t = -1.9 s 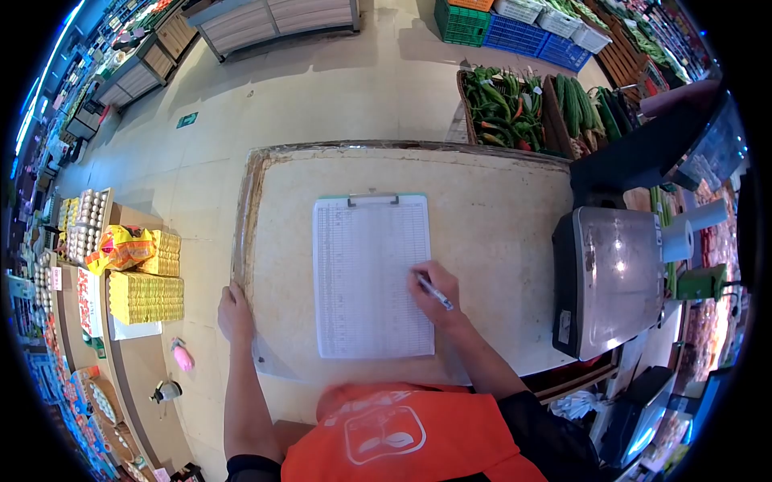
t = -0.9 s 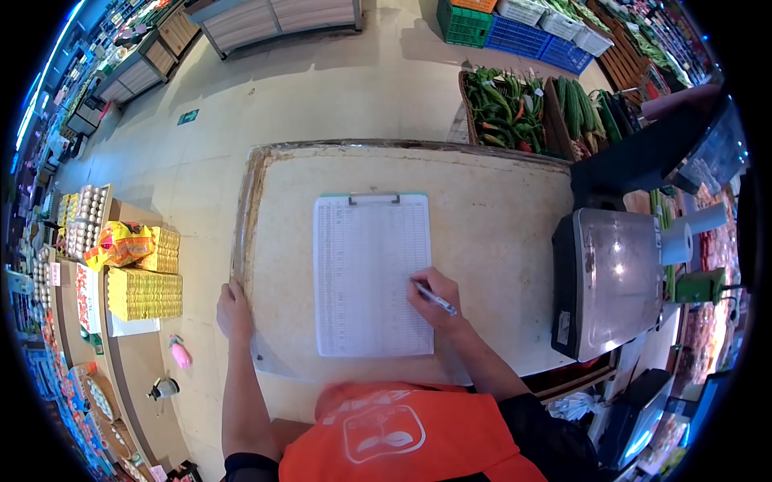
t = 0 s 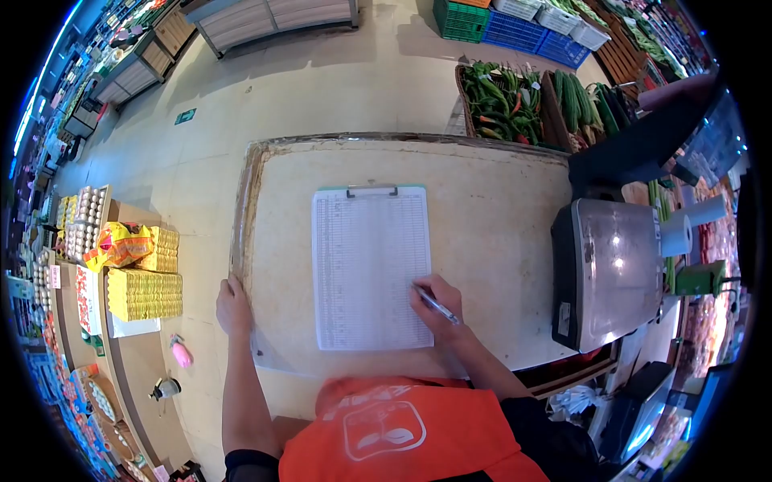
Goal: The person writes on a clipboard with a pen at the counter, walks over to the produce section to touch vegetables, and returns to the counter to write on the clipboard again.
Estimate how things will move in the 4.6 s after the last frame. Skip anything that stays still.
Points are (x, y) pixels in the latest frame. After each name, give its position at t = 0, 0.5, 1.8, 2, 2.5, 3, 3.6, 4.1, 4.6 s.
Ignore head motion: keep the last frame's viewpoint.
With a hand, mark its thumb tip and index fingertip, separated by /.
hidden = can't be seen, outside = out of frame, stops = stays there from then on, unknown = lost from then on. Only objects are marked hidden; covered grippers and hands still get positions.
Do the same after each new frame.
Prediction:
ballpoint pen: (438, 306) (437, 303) (440, 313) (437, 313) (437, 312) (435, 316) (436, 317) (434, 317) (443, 323)
right hand: (413, 291)/(418, 286) (410, 286)/(416, 282) (413, 299)/(418, 293) (411, 298)/(416, 292) (411, 301)/(415, 296) (410, 305)/(413, 300) (410, 305)/(414, 300) (410, 305)/(413, 300) (418, 305)/(423, 302)

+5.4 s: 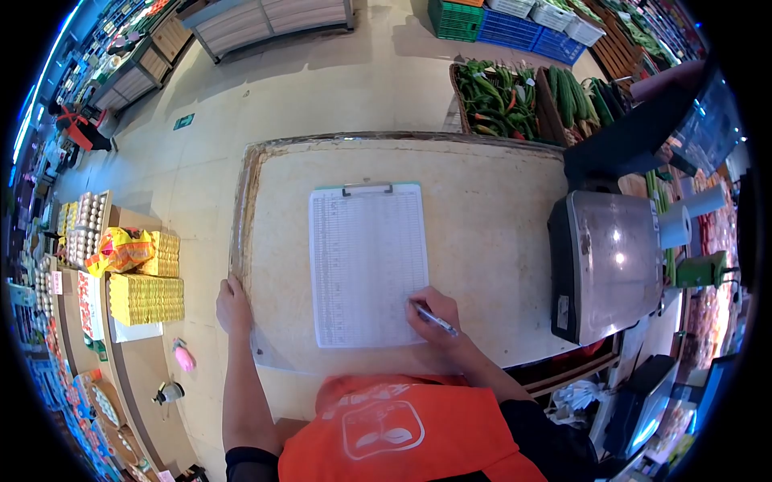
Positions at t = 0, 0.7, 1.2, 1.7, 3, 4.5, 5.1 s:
ballpoint pen: (434, 318) (434, 319) (438, 322) (436, 328) (435, 331) (451, 331) (454, 328)
right hand: (409, 307)/(412, 301) (407, 307)/(411, 300) (408, 308)/(413, 305) (410, 313)/(414, 310) (409, 316)/(413, 313) (422, 317)/(429, 312) (426, 315)/(431, 313)

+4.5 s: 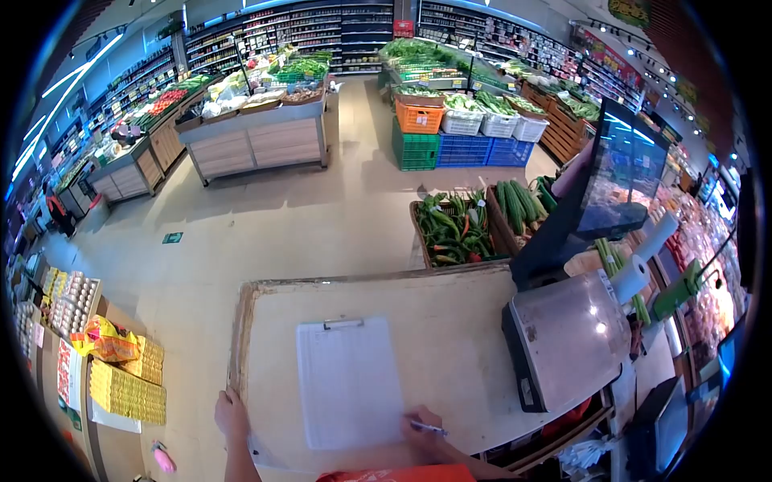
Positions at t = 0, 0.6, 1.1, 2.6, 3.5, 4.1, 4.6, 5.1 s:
ballpoint pen: (427, 427) (429, 424) (426, 450) (424, 448) (415, 440) (400, 448) stops
left hand: (229, 389)/(232, 402) (231, 389)/(232, 399) (232, 386)/(233, 398) (231, 387)/(232, 398) (275, 423)/(271, 412) (335, 452)/(334, 444) (349, 451)/(349, 444) (352, 454)/(362, 444)
right hand: (400, 419)/(405, 415) (403, 417)/(407, 415) (400, 443)/(404, 439) (416, 429)/(413, 425) (394, 426)/(395, 414) (379, 436)/(385, 435) stops

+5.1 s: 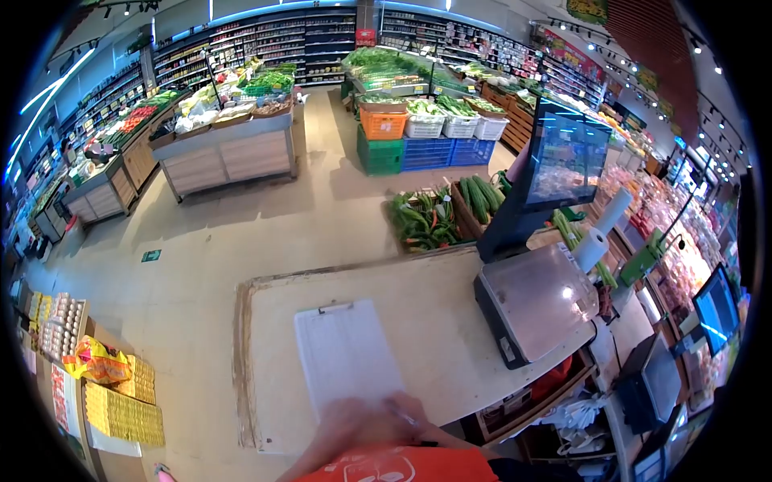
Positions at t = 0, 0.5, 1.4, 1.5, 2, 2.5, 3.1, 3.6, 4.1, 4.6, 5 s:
right hand: (381, 408)/(384, 399) (384, 404)/(388, 401) (382, 404)/(386, 402) (383, 403)/(387, 400) (384, 402)/(390, 400) (385, 403)/(390, 401) (387, 401)/(391, 399) (388, 402)/(393, 399) (388, 402)/(392, 400) (392, 402)/(397, 400) (397, 401)/(401, 399)

